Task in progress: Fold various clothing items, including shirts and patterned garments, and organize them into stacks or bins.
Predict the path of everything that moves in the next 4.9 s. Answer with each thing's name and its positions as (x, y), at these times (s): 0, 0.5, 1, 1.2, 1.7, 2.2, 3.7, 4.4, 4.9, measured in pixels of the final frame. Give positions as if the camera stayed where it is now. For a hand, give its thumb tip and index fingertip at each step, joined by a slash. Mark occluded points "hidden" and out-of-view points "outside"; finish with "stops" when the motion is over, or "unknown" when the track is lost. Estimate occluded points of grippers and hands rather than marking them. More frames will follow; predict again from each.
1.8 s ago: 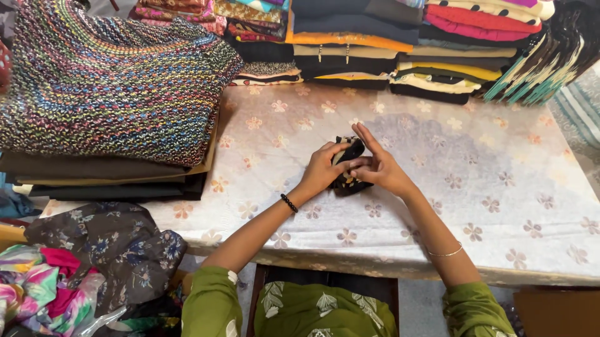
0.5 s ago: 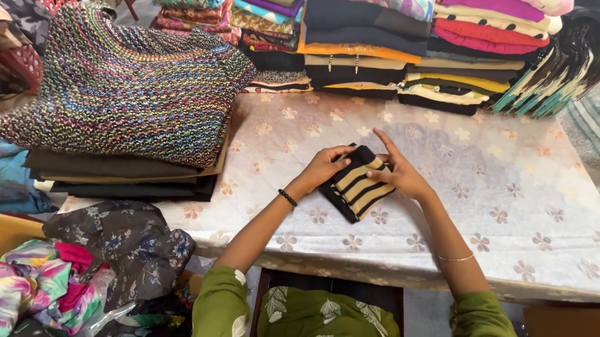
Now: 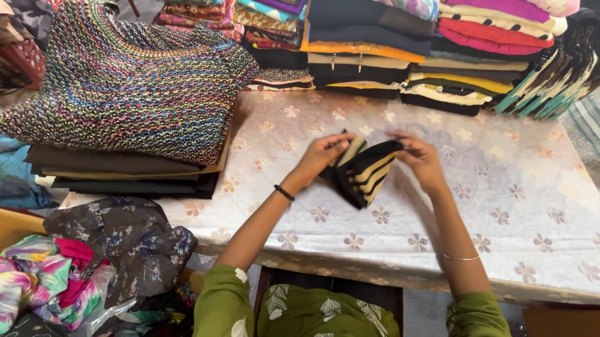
black and tan striped cloth: (362, 170) (369, 156) (373, 141) (377, 137) (375, 170) (371, 172) (384, 160) (370, 166) (372, 168)
left hand: (347, 146)/(356, 140) (325, 134)/(331, 124) (329, 131)/(325, 102) (324, 137)/(334, 125) (324, 165)/(333, 162) (333, 158)/(330, 149) (338, 176)/(336, 169) (333, 154)/(325, 140) (346, 166)/(347, 159)
right hand: (396, 151)/(390, 144) (433, 158)/(420, 152) (436, 134)/(436, 126) (437, 140)/(435, 131) (439, 161)/(426, 154) (414, 163)/(413, 156) (434, 159)/(421, 151) (411, 160)/(408, 140) (404, 170)/(399, 144)

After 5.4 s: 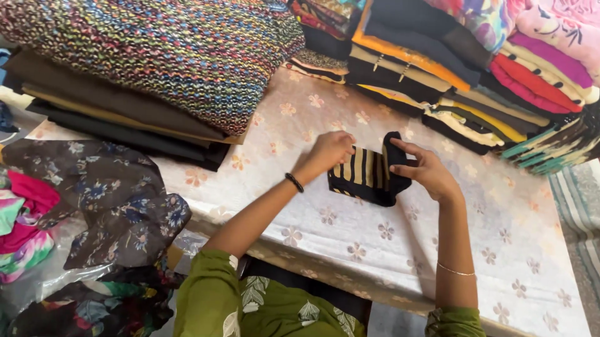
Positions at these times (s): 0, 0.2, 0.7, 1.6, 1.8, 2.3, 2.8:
black and tan striped cloth: (369, 172) (355, 167) (349, 170) (359, 160) (361, 146) (347, 127) (338, 113)
left hand: (351, 142)/(354, 146) (327, 126)/(332, 139) (331, 127)/(326, 143) (348, 138)/(351, 149) (348, 138)/(355, 146) (321, 108)/(345, 105) (304, 106)/(333, 94)
right hand: (393, 171)/(390, 141) (365, 164)/(362, 137) (340, 154)/(338, 130) (369, 151)/(373, 151) (364, 130)/(366, 126) (398, 112)/(406, 103) (360, 106)/(359, 104)

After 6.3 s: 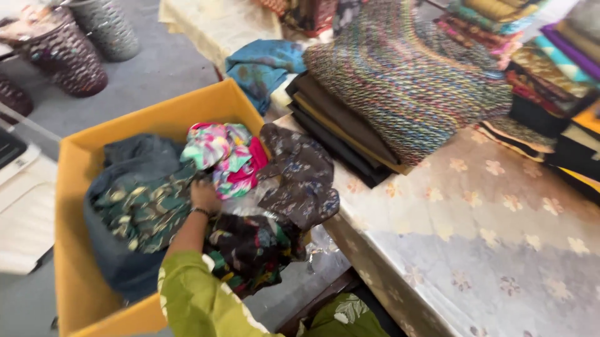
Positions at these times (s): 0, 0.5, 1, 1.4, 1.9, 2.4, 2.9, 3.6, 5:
brown flower-checked cloth: hidden hidden (396, 161) outside (594, 301) outside outside (583, 273) (596, 278)

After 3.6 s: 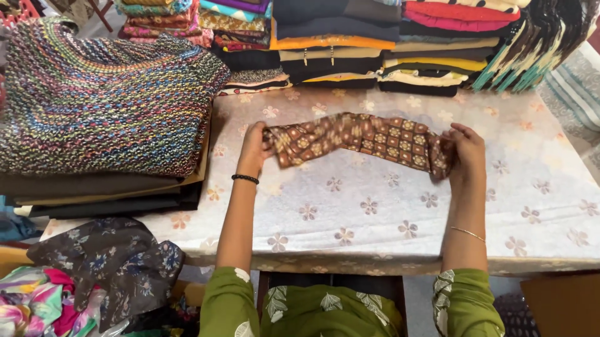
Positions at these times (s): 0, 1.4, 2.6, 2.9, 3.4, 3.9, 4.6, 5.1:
brown flower-checked cloth: (358, 136) (362, 134) (358, 145) (354, 152) (358, 102) (348, 143) (348, 138) (320, 132)
left hand: (265, 121)/(268, 123) (292, 135)/(292, 132) (264, 126)/(266, 119) (263, 131)/(258, 132) (243, 112)/(246, 108) (240, 140)/(247, 136) (362, 179)/(349, 156) (369, 179)/(354, 158)
right hand: (454, 129)/(454, 121) (428, 167)/(422, 151) (464, 125)/(468, 116) (451, 138)/(463, 126) (471, 119)/(495, 96) (460, 142)/(455, 131) (443, 107)/(439, 107) (312, 63)/(311, 65)

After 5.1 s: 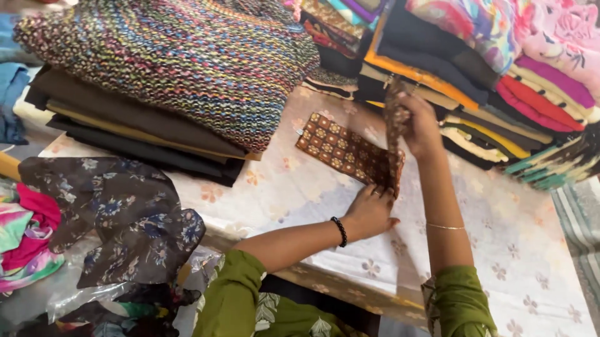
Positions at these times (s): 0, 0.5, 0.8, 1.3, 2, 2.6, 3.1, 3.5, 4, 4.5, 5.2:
brown flower-checked cloth: (373, 159) (343, 149) (348, 147) (346, 158) (362, 166) (355, 164) (353, 160) (360, 161) (382, 177) (388, 121) outside
left hand: (397, 222)/(389, 195) (391, 213)/(387, 203) (388, 198)/(390, 194) (394, 198)/(392, 191) (391, 229)/(370, 205) (396, 216)/(377, 189) (398, 232)/(389, 225) (383, 182)/(394, 189) (354, 150)/(396, 152) (341, 126)/(365, 130) (365, 128)/(376, 143)
right hand: (402, 94)/(401, 95) (328, 110)/(323, 113) (410, 138)/(402, 129) (400, 196)/(396, 184) (394, 152)/(387, 151) (351, 144)/(338, 141) (379, 186)/(369, 176) (392, 168)/(388, 160) (416, 164)/(409, 161) (404, 112)/(402, 113) outside

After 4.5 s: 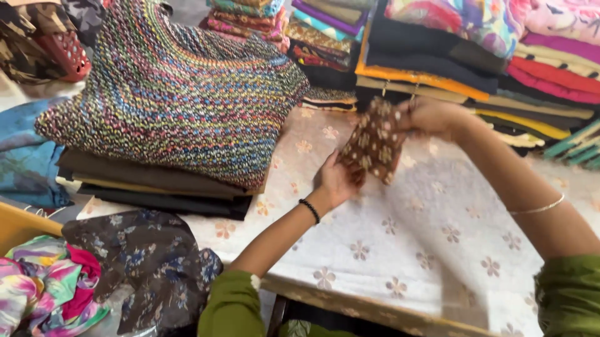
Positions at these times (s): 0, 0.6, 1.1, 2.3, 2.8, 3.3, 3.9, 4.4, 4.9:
brown flower-checked cloth: (375, 140) outside hidden hidden hidden hidden hidden hidden hidden
pink and mint multicolored garment: (49, 283) (49, 283) (49, 283) (49, 283) (37, 302) (37, 283) outside (29, 286) (29, 286)
left hand: (334, 150)/(358, 149) (354, 150)/(368, 163) (353, 155)/(363, 166) (226, 259)/(230, 248) (32, 308)/outside (120, 297)/(118, 280) outside outside outside/(14, 326)
right hand: (389, 129)/(387, 129) outside unknown

